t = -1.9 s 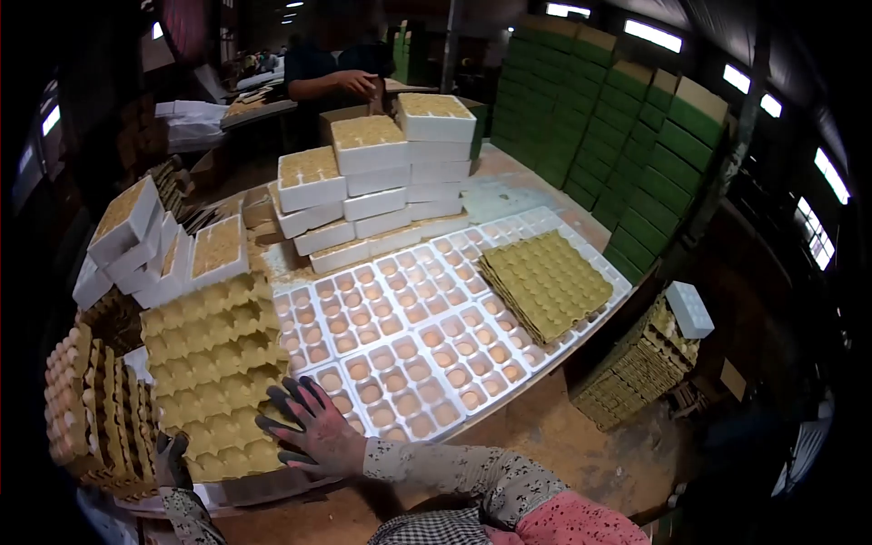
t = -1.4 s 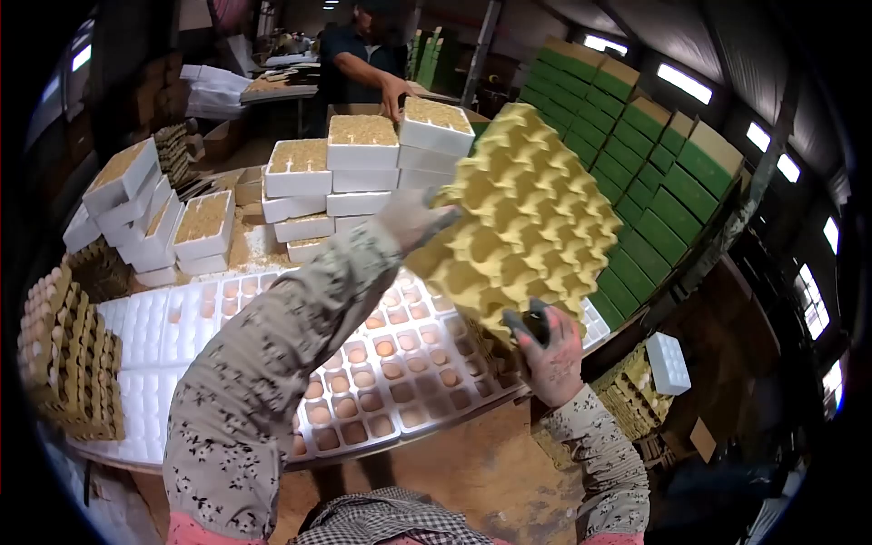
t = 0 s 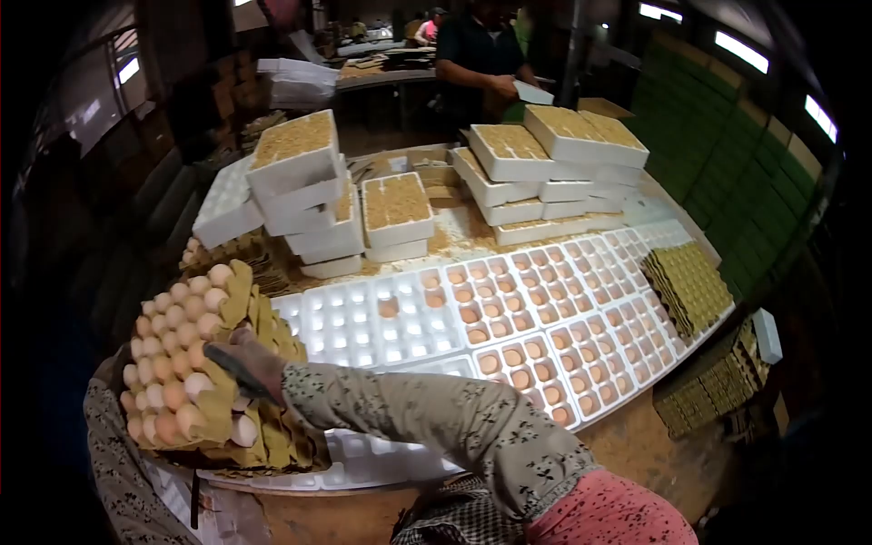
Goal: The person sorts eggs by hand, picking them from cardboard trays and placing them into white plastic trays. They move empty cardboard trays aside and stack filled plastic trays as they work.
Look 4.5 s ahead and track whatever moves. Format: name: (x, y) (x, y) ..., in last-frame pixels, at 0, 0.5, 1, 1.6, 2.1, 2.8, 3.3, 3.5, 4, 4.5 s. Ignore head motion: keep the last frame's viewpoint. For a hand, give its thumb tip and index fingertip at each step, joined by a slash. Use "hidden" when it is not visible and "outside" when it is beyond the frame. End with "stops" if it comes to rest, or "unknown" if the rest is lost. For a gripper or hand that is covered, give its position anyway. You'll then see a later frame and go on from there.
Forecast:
cardboard egg tray: (184, 354) (403, 316) (530, 377) (538, 366) stops
left hand: (133, 362)/(132, 361) (367, 307)/(366, 299) (524, 309)/(514, 304) (572, 408)/(568, 388) (560, 387)/(553, 373) (422, 317)/(414, 300) (528, 325)/(532, 294) (556, 325)/(559, 307) (570, 342)/(564, 328) (403, 329)/(390, 313)
right hand: (208, 353)/(215, 351) (462, 429)/(467, 395) (587, 431)/(583, 416) (580, 384)/(580, 368) (572, 354)/(570, 349) (429, 308)/(431, 296) (594, 353)/(583, 345) (599, 346)/(589, 335) (597, 311)/(587, 289) (489, 297)/(477, 273)

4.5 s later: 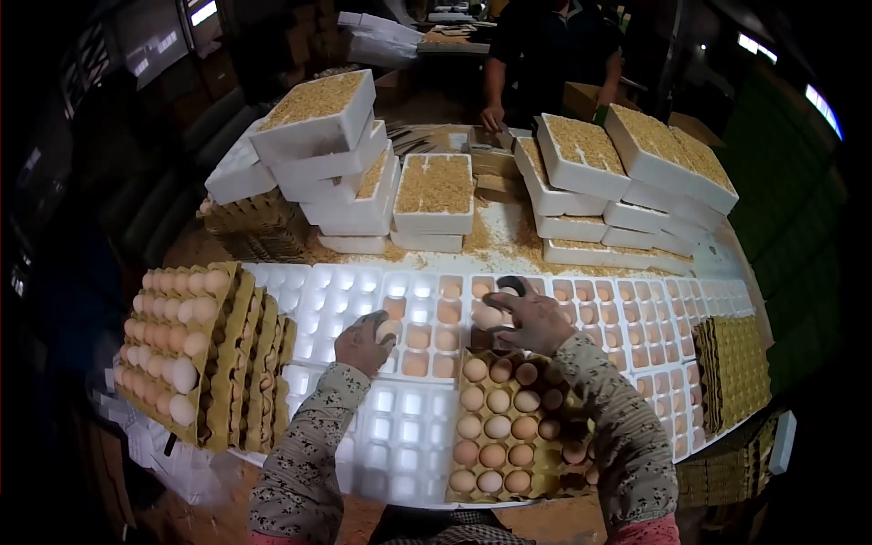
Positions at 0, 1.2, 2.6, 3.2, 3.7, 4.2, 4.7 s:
brown egg: (574, 452) (574, 452) (419, 401) (409, 403) hidden hidden hidden
left hand: (396, 340)/(388, 318) (389, 378)/(374, 344) (380, 402)/(369, 385) (380, 401)/(378, 374) (505, 377)/(514, 346) (501, 409)/(505, 397) (472, 419)/(477, 392)
right hand: (502, 335)/(496, 302) (608, 453)/(605, 430) (431, 415)/(433, 389) (416, 431)/(414, 412) (539, 372)/(535, 343) (561, 386)/(559, 354) (535, 412)/(533, 400)

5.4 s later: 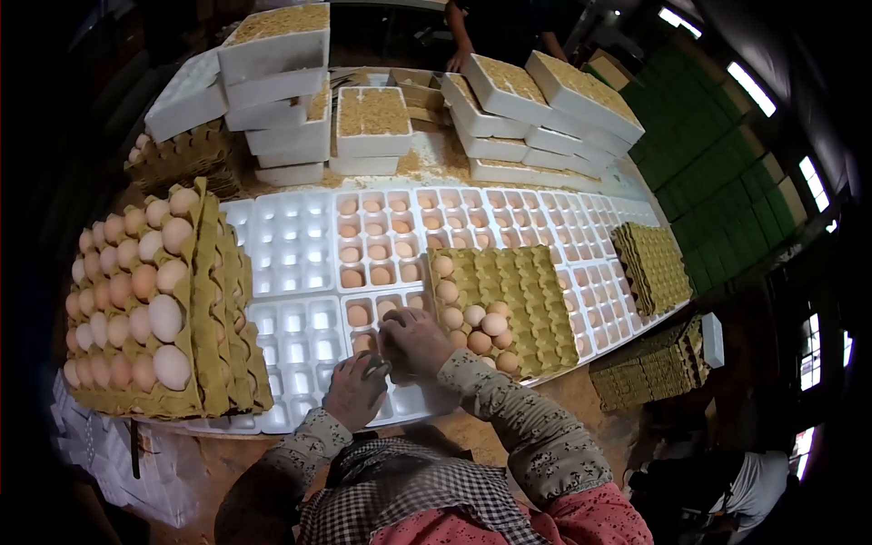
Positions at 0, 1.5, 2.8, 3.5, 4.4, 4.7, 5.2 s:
left hand: (381, 391)/(384, 364) (399, 410)/(395, 376) (469, 361)/(469, 339) (369, 406)/(350, 373) (351, 366)/(343, 327) (451, 294)/(455, 270) (314, 330)/(302, 299)
right hand: (394, 347)/(394, 324) (466, 395)/(453, 364) (524, 342)/(523, 315) (470, 379)/(460, 351) (437, 325)/(433, 297) (500, 275)/(496, 266) (450, 280)/(448, 261)

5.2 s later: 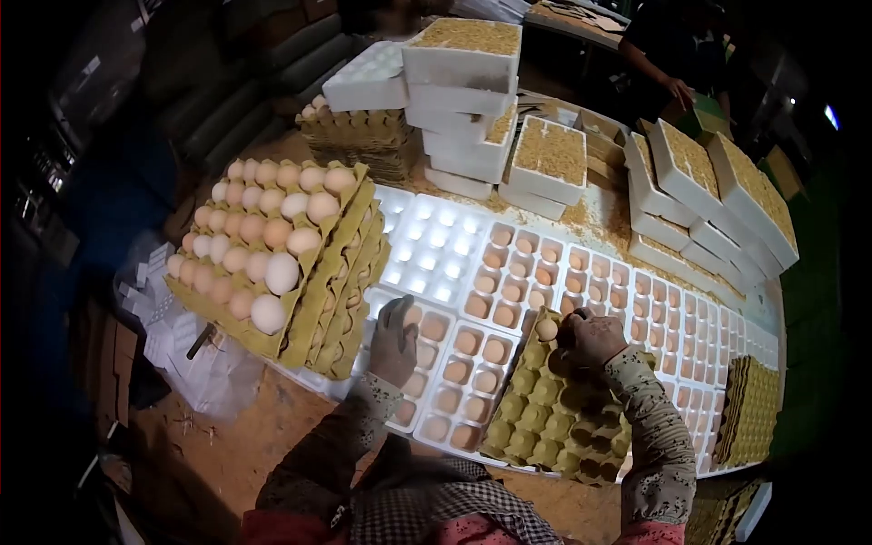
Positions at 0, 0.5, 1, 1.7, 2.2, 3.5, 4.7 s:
cardboard egg tray: (262, 245) (262, 245) (262, 245) (258, 238) (496, 330) (499, 385) (499, 385)
stack of cardboard trays with eggs: (334, 293) (334, 293) (334, 293) (334, 293) (334, 293) (319, 272) (646, 351)
left hand: (417, 338)/(420, 307) (393, 387)/(393, 359) (271, 404)/(274, 393) (173, 220)/(192, 208) (338, 358)/(341, 292) (204, 280)/(212, 273) (535, 339)/(536, 303)
right hand: (562, 350)/(570, 330) (543, 327)/(549, 324) (439, 270)/(450, 257) (283, 277)/(312, 250) (612, 403)/(620, 350) (375, 277)/(389, 279) (710, 413)/(714, 398)

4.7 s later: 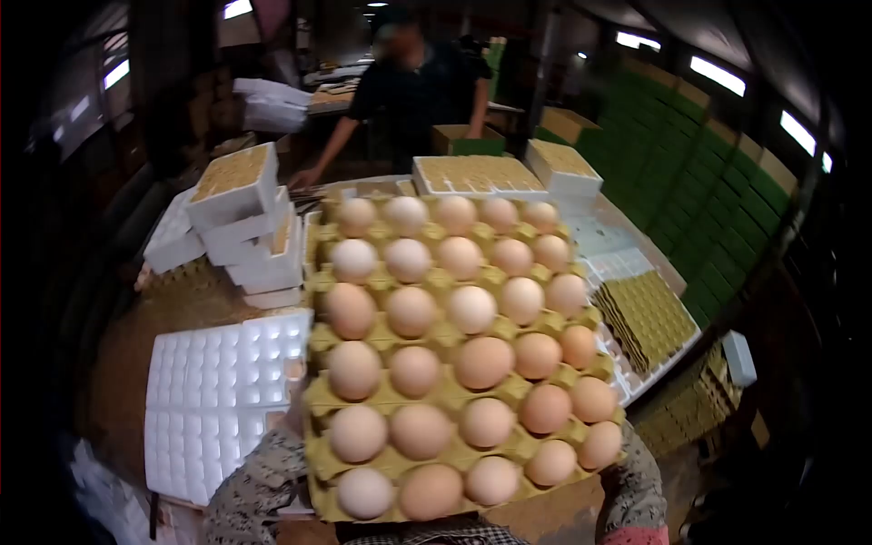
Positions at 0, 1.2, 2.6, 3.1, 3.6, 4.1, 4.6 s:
stack of cardboard trays with eggs: (456, 347) (566, 354) stops
left hand: (364, 389)/(354, 362) (266, 376)/(258, 354) (327, 491)/(323, 473) (236, 499)/(227, 475) (269, 497)/(267, 474) (247, 439)/(243, 415) (298, 431)/(301, 413)
right hand: (563, 352)/(563, 338) (624, 456)/(625, 450) (339, 478)/(335, 452) (314, 465)/(303, 450) (244, 447)/(245, 430) (291, 422)/(285, 401) (333, 404)/(326, 381)

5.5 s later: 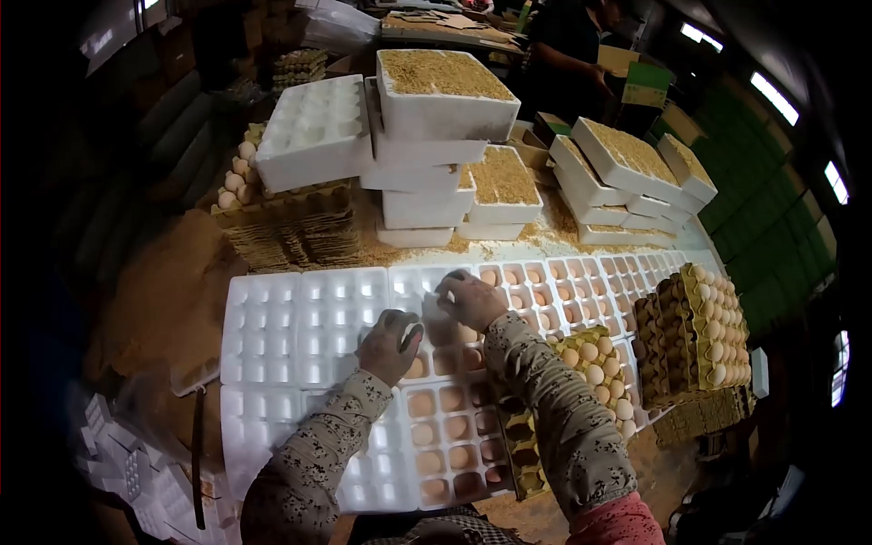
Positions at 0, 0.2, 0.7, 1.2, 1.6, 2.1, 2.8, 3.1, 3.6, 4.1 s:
left hand: (422, 343)/(416, 319) (421, 356)/(421, 321) (538, 369)/(549, 334) (552, 373)/(551, 346) (573, 421)/(575, 409) (476, 329)/(462, 304) (407, 299)/(409, 268) (522, 411)/(533, 374) (591, 435)/(598, 413) (587, 452)/(592, 434)
right hand: (442, 314)/(439, 297) (460, 309)/(457, 294) (564, 393)/(558, 376) (602, 374)/(599, 359) (610, 355)/(603, 325) (516, 301)/(515, 271) (532, 360)/(538, 337) (615, 448)/(607, 433) (611, 420)/(608, 399) (611, 402)/(607, 381)

